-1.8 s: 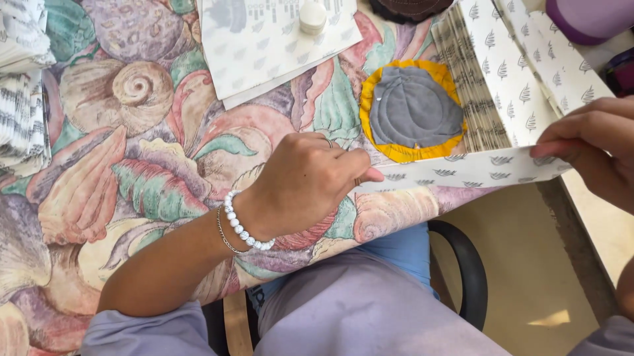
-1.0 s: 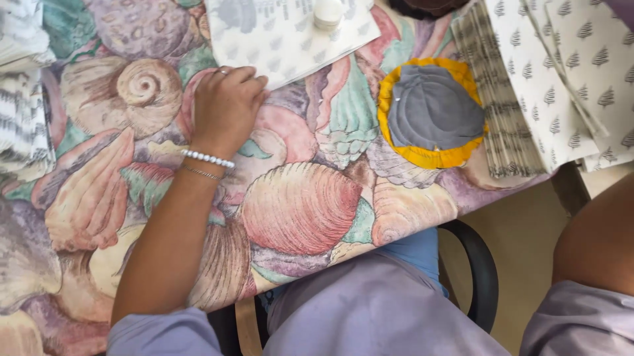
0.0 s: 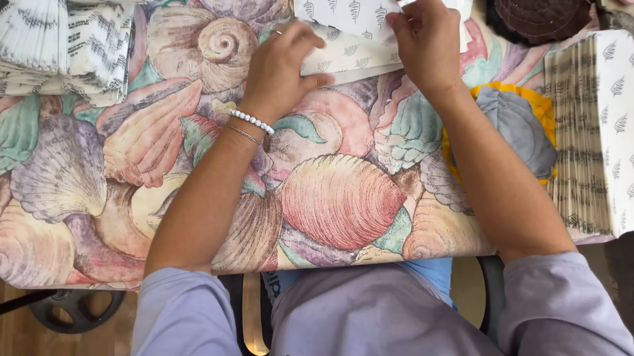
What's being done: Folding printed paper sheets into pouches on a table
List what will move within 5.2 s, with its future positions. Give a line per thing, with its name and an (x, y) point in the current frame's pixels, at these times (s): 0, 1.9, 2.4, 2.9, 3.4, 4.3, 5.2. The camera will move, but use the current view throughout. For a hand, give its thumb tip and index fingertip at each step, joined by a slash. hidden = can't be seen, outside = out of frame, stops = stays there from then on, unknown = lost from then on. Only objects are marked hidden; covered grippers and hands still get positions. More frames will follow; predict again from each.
printed white paper sheet with logo: (362, 16) (348, 39) (349, 59) (315, 70) (320, 74) (315, 75) (311, 72)
left hand: (335, 73)/(317, 50) (342, 30)/(303, 31) (308, 34)/(302, 21) (237, 69)/(239, 56) (228, 83)/(228, 64) (236, 96)/(225, 75) (228, 94)/(218, 70)

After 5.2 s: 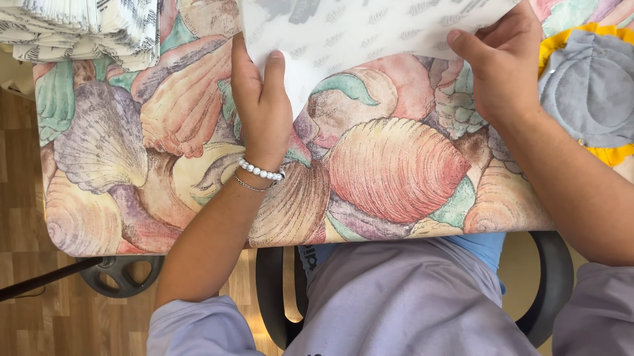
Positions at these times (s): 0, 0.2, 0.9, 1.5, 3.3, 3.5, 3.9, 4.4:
printed white paper sheet with logo: (371, 22) (367, 27) (374, 31) (368, 27) (353, 18) (362, 89) (359, 154) (346, 97)
left hand: (274, 53)/(263, 25) (269, 54)/(264, 28) (281, 51)/(274, 22) (271, 50)/(273, 38) (269, 56)/(272, 41) (286, 130)/(299, 134) (300, 150)/(299, 129) (252, 108)/(254, 93)
right hand: (448, 36)/(473, 3) (451, 34)/(474, 7) (445, 41)/(446, 26) (445, 38)/(459, 8) unknown

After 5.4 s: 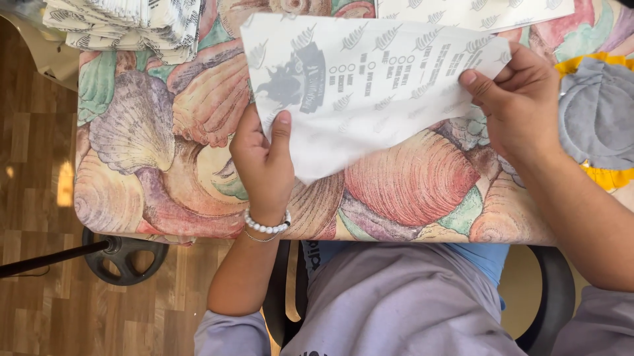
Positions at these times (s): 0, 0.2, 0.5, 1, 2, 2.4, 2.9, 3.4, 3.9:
printed white paper sheet with logo: (371, 89) (369, 96) (384, 106) (386, 90) (385, 89) (374, 88) (377, 82) (382, 82) (382, 52)
left hand: (282, 113)/(278, 98) (292, 126)/(277, 100) (286, 127)/(282, 117) (298, 125)/(292, 106) (299, 126)/(285, 105) (289, 124)/(281, 106) (307, 127)/(276, 100) (287, 117)/(282, 98) (285, 85)/(289, 70)
right hand: (462, 75)/(471, 59) (464, 75)/(471, 64) (471, 72)/(483, 71) (476, 68)/(489, 64) (447, 86)/(469, 48) (449, 82)/(481, 29) (453, 77)/(483, 40) (449, 83)/(477, 32) (454, 74)/(482, 28)

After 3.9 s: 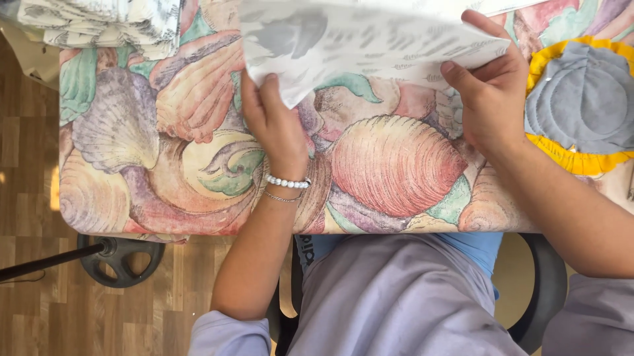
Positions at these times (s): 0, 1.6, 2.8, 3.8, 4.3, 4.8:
printed white paper sheet with logo: (367, 42) (362, 75) (381, 142) (374, 142) (373, 153) (388, 149)
left hand: (269, 78)/(272, 63) (295, 113)/(304, 127) (310, 85)/(310, 87) (298, 91)/(305, 89) (280, 101)/(285, 98) (327, 142)/(331, 95)
right hand: (441, 63)/(468, 15) outside (351, 90)/(344, 85) (367, 100)/(334, 92) (357, 107)/(332, 95) (351, 102)/(353, 103)

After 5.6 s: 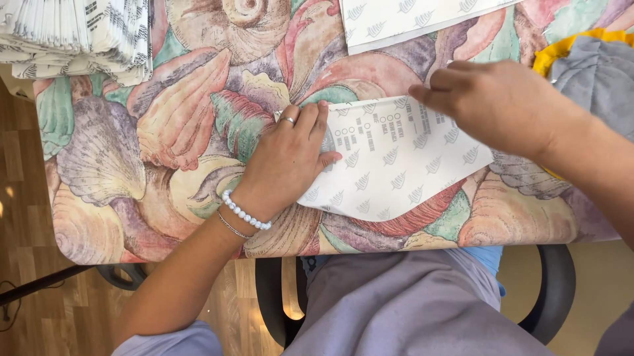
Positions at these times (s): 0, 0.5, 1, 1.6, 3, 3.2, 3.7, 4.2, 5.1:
printed white paper sheet with logo: (391, 153) (378, 162) (377, 164) (382, 161) stops
left hand: (341, 158)/(323, 104) (336, 150)/(337, 101) (338, 152)/(352, 102) (350, 149)/(361, 97) (366, 148)/(362, 94) (366, 147)/(363, 93) (376, 152)/(379, 95) (386, 150)/(384, 93) (386, 148)/(391, 94)
right hand: (459, 97)/(415, 88) (451, 106)/(397, 97) (443, 109)/(388, 99) (461, 95)/(453, 98) (444, 91)/(455, 104) (449, 94)/(450, 93) (466, 99)/(448, 85) (453, 106)/(427, 93) (445, 99)/(428, 83)

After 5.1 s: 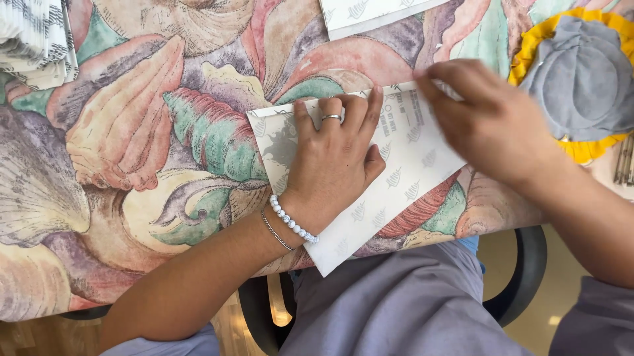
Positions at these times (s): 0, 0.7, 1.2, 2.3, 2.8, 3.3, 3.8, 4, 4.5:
printed white paper sheet with logo: (371, 160) (356, 162) (386, 151) (389, 124) (411, 158) (391, 152) (424, 147) (443, 148) (435, 150)
left hand: (373, 146)/(375, 86) (322, 154)/(316, 97) (373, 130)/(344, 105) (354, 264)/(345, 170) (315, 160)/(299, 122) (290, 148)/(297, 136) (312, 180)/(320, 168) (335, 215)/(341, 204) (335, 220)/(341, 209)
right hand: (435, 90)/(417, 73) (385, 108)/(383, 97) (468, 99)/(442, 79) (486, 127)/outside (422, 99)/(360, 89) (381, 134)/(373, 104) (371, 228)/(362, 210) (376, 232)/(367, 214) (380, 208)/(369, 199)

